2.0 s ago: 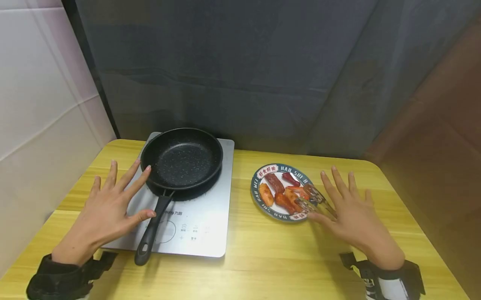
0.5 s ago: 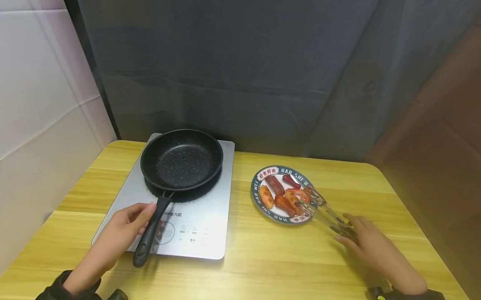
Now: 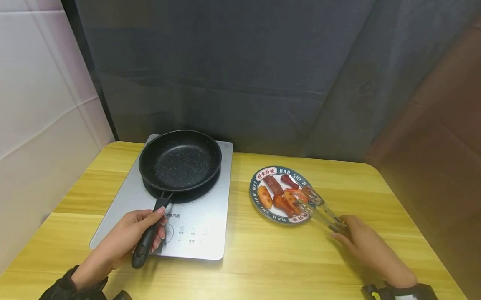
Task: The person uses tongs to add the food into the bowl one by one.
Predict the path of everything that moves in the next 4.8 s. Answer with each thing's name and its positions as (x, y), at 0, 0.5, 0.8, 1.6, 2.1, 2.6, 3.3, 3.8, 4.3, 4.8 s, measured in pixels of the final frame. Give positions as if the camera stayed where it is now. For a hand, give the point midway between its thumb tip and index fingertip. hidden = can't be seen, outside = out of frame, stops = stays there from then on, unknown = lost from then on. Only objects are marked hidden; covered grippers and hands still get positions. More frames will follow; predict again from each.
metal tongs: (325, 215) (321, 212) (316, 210) (288, 209) (287, 207) (284, 207) (277, 208) (274, 209) (276, 206) (277, 201)
right hand: (340, 227) (337, 228) (333, 223) (306, 214) (305, 216) (303, 216) (297, 216) (292, 220) (295, 217) (297, 210)

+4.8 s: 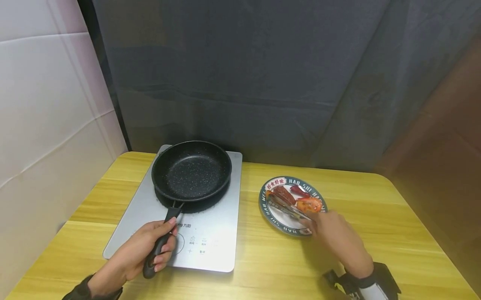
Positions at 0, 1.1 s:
metal tongs: (292, 210) (265, 183)
small orange chicken wing: (274, 198) (243, 169)
right hand: (308, 220) (283, 196)

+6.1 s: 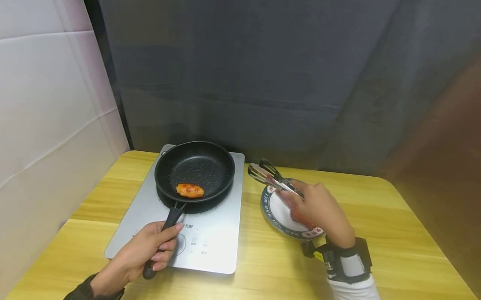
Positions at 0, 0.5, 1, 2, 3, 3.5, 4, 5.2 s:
metal tongs: (277, 181) (290, 190) (302, 198) (303, 201) (296, 188) (282, 177) (264, 173) (208, 172)
dark red pork rib: (288, 197) (288, 197) (288, 197) (289, 197) (276, 181) (262, 171) (242, 167) (192, 176)
right hand: (292, 190) (304, 201) (317, 210) (324, 218) (316, 204) (302, 192) (286, 187) (230, 181)

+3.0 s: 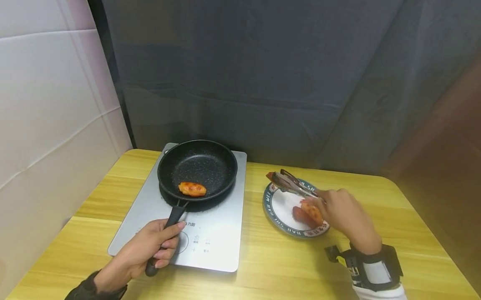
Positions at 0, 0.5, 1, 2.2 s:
metal tongs: (298, 187) (285, 176) (266, 172) (210, 171)
dark red pork rib: (279, 180) (264, 170) (244, 166) (194, 175)
right hand: (318, 203) (305, 191) (288, 186) (232, 180)

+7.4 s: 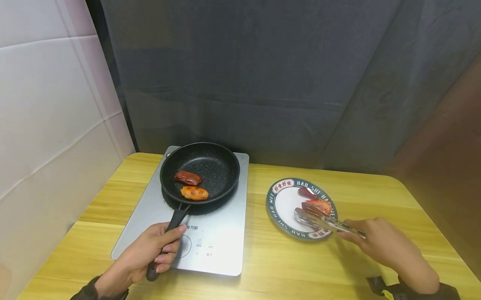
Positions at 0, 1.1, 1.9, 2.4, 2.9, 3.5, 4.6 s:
metal tongs: (331, 223) (317, 210) (288, 189) (257, 178) (239, 175) (231, 180) (230, 180)
red-orange chicken drumstick: (307, 216) (294, 203) (263, 180) (231, 173) (215, 173) (211, 183) (211, 184)
right hand: (346, 231) (330, 216) (307, 197) (276, 188) (255, 182) (246, 185) (244, 186)

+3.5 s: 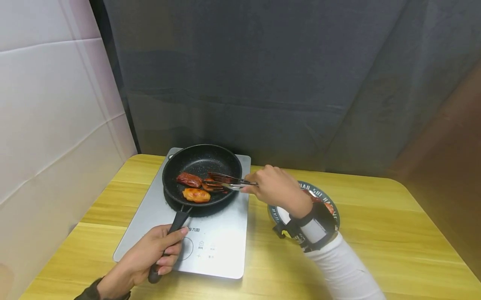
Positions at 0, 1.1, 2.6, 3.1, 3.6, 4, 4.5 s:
metal tongs: (234, 182) (233, 182) (261, 177) (273, 183) (289, 187) (298, 186) (315, 188)
right hand: (248, 187) (246, 188) (278, 188) (290, 192) (304, 192) (313, 194) (327, 196)

